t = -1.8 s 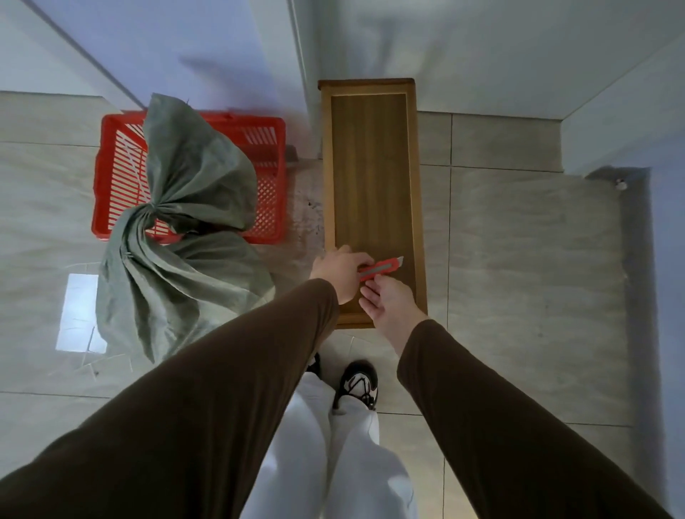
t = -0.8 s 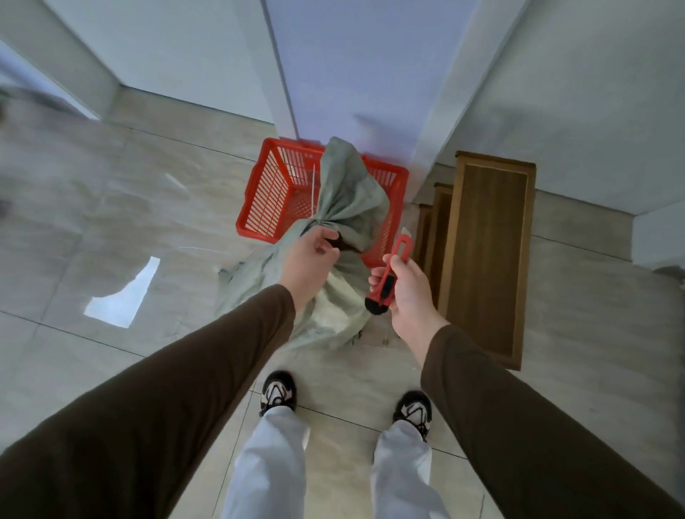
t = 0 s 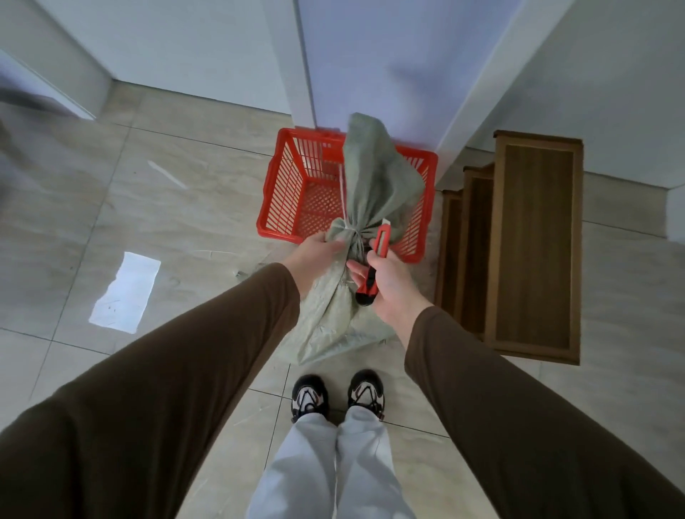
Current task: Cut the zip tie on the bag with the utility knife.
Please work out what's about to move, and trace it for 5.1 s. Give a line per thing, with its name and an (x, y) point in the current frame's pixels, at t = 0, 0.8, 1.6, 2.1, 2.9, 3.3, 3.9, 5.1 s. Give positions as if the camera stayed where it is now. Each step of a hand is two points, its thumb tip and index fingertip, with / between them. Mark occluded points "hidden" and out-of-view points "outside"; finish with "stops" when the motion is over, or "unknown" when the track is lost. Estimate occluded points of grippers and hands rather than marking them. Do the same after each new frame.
red utility knife: (376, 262) (301, 269) (324, 267) (308, 277) (313, 273) (311, 272) (313, 270) (322, 261)
green woven sack: (342, 257) (302, 309) (302, 320) (306, 314) (307, 313) (306, 311) (306, 311) (304, 306)
left hand: (343, 240)/(341, 240) (299, 297)/(306, 288) (298, 287)/(299, 278) (294, 257)/(294, 247) (298, 256)/(299, 246) (295, 254)/(296, 244) stops
right hand: (368, 255)/(366, 243) (290, 277)/(283, 262) (317, 273)/(313, 265) (307, 280)/(304, 257) (312, 276)/(310, 254) (311, 275)/(309, 252) (312, 272)/(309, 255) (322, 269)/(320, 256)

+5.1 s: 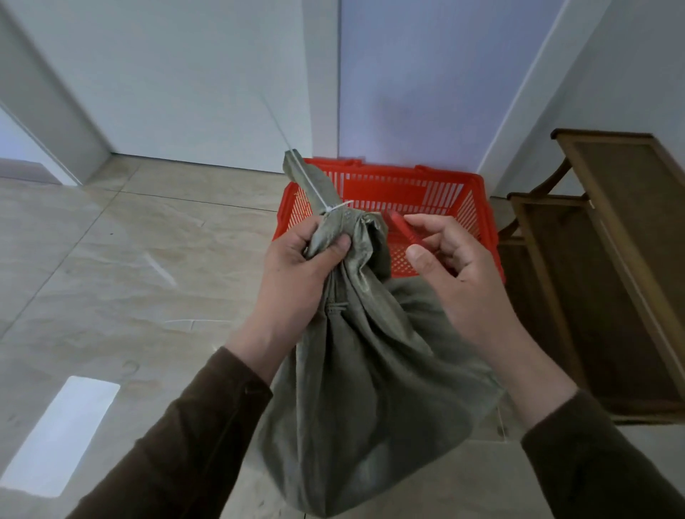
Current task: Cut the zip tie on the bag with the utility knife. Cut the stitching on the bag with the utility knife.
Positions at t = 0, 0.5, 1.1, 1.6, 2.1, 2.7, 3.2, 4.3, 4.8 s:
red utility knife: (407, 232) (422, 228) (436, 205) (383, 211) hidden hidden hidden hidden hidden
green woven sack: (359, 348) (371, 322) (360, 306) (322, 251) outside hidden hidden hidden hidden
white zip tie: (310, 182) (311, 203) hidden hidden hidden hidden hidden hidden hidden
left hand: (345, 242)/(352, 231) (351, 204)/(364, 226) (234, 258)/(214, 255) (321, 138)/(319, 140) (157, 31)/(232, 46) unknown
right hand: (408, 247)/(402, 226) (384, 251)/(390, 210) (392, 229)/(401, 180) (339, 239)/(339, 188) unknown

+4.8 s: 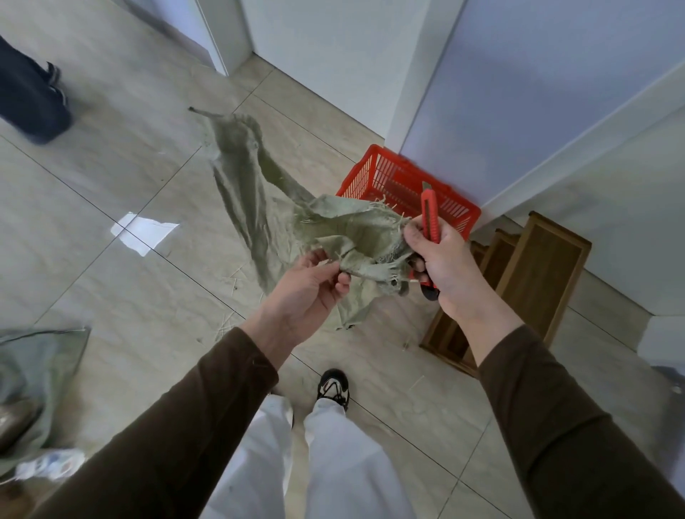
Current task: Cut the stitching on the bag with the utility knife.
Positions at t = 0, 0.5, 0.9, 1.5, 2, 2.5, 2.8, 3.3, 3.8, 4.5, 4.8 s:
red utility knife: (430, 230) (440, 230) (407, 239) (408, 242) (413, 262) (383, 293) (398, 309) (394, 296) (393, 274) (425, 225) (393, 237)
green woven sack: (300, 225) (319, 234) (323, 244) (319, 244) (316, 246) (318, 249) (318, 251) (317, 250) (318, 243) stops
left hand: (339, 266)/(339, 255) (388, 286)/(376, 295) (370, 286)/(375, 294) (361, 261)/(382, 259) (357, 278)/(371, 277) (351, 281)/(366, 279) (350, 279)/(366, 277) (356, 279)/(364, 279) (360, 292)/(361, 278) (352, 278)/(351, 267) (342, 274)/(343, 268)
right hand: (403, 226)/(406, 230) (417, 223)/(418, 236) (368, 265)/(383, 258) (383, 262)/(371, 253) (368, 270)/(394, 264) (374, 290)/(366, 272) (387, 310)/(386, 291) (385, 297)/(384, 272) (389, 276)/(389, 251) (372, 246)/(397, 233) (365, 243)/(364, 247)

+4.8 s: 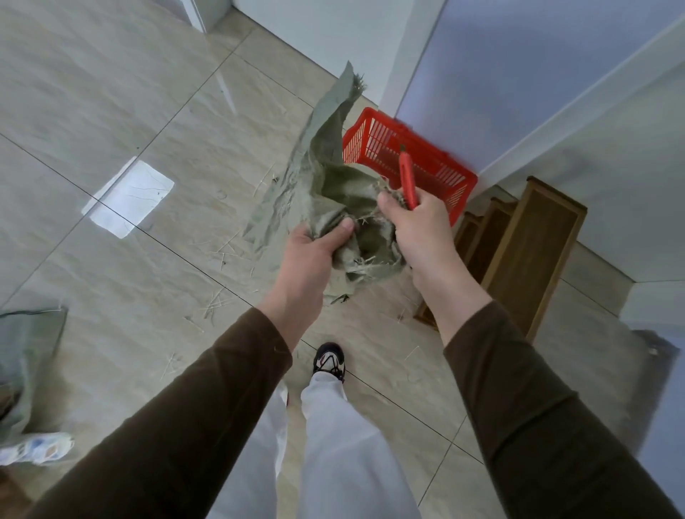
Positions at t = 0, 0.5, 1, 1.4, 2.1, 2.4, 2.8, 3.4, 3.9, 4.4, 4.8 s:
red utility knife: (408, 184) (402, 181) (420, 191) (401, 243) (397, 236) (405, 231) (425, 200) (424, 212) (351, 186) (360, 210) (371, 225)
green woven sack: (330, 193) (324, 167) (322, 196) (326, 192) (321, 202) (320, 196) (328, 199) (319, 229) (317, 193) (316, 197) (326, 212)
left hand: (352, 226)/(351, 221) (363, 234)/(361, 196) (352, 232)/(360, 235) (349, 227)/(356, 231) (358, 236)/(359, 241) (359, 228)/(357, 237) (346, 236)/(348, 241) (314, 234)/(277, 228) (328, 227)/(323, 221) (329, 205)/(345, 228) (313, 213)/(355, 223)
right hand: (377, 191)/(374, 197) (372, 181)/(366, 197) (391, 192)/(411, 195) (397, 243)/(385, 211) (387, 240)/(389, 211) (389, 237)/(396, 217) (382, 207)/(395, 195) (390, 217)/(395, 225) (311, 217)/(344, 177) (331, 210)/(339, 231) (343, 200)/(349, 218)

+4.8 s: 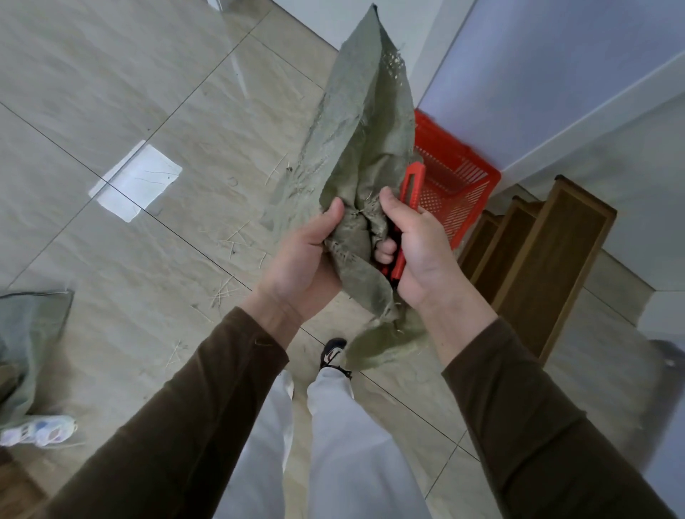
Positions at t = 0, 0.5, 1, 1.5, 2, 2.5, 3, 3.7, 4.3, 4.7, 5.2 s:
red utility knife: (407, 219) (419, 197) (396, 247) (399, 229) (407, 218) (494, 160) (471, 204) (513, 161) (389, 167) (392, 205) (415, 200)
green woven sack: (359, 203) (363, 215) (360, 210) (364, 202) (378, 235) (361, 237) (368, 227) (383, 200) (356, 237) (349, 234) (355, 234)
left hand: (344, 204)/(389, 216) (349, 213)/(369, 214) (350, 211)/(367, 215) (361, 212)/(378, 214) (387, 228)/(391, 212) (347, 233)/(353, 225) (293, 211)/(306, 197) (331, 181)/(337, 156) (367, 170)/(354, 171) (341, 180)/(371, 193) (318, 175)/(355, 181)
right hand: (377, 191)/(384, 211) (389, 196)/(407, 211) (397, 251)/(397, 234) (404, 237)/(395, 185) (409, 225)/(408, 192) (485, 160)/(490, 154) (435, 182)/(433, 193) (479, 167)/(530, 128) (364, 173)/(360, 180) (373, 172)/(379, 182) (392, 166)/(396, 176)

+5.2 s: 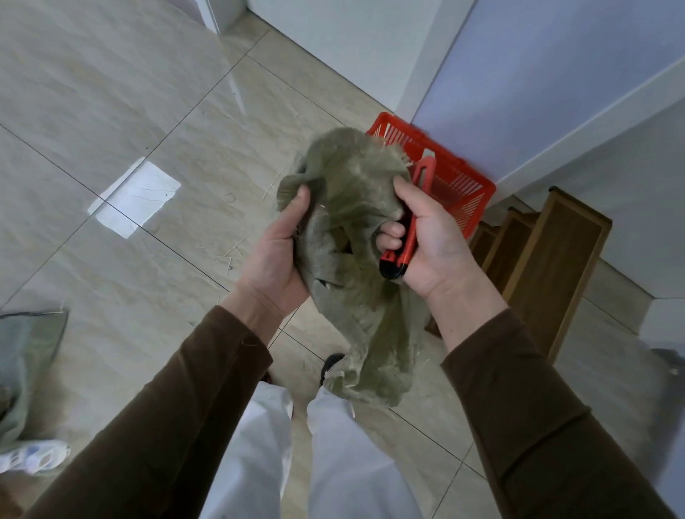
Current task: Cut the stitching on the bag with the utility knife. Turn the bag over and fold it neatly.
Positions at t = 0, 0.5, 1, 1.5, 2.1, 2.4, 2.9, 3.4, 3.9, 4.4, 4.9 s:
red utility knife: (410, 217) (457, 260) (438, 208) (516, 175) (486, 175) (641, 40) hidden hidden hidden hidden outside
green woven sack: (351, 251) (336, 238) (365, 212) (369, 210) (454, 126) (520, 8) hidden hidden hidden outside outside
left hand: (313, 194)/(350, 199) (294, 187)/(308, 185) (298, 223)/(262, 167) (330, 158)/(351, 156) outside outside unknown
right hand: (386, 184)/(391, 194) (418, 257)/(429, 232) (410, 222)/(400, 219) (494, 183)/(493, 168) (440, 109)/(468, 83) outside unknown

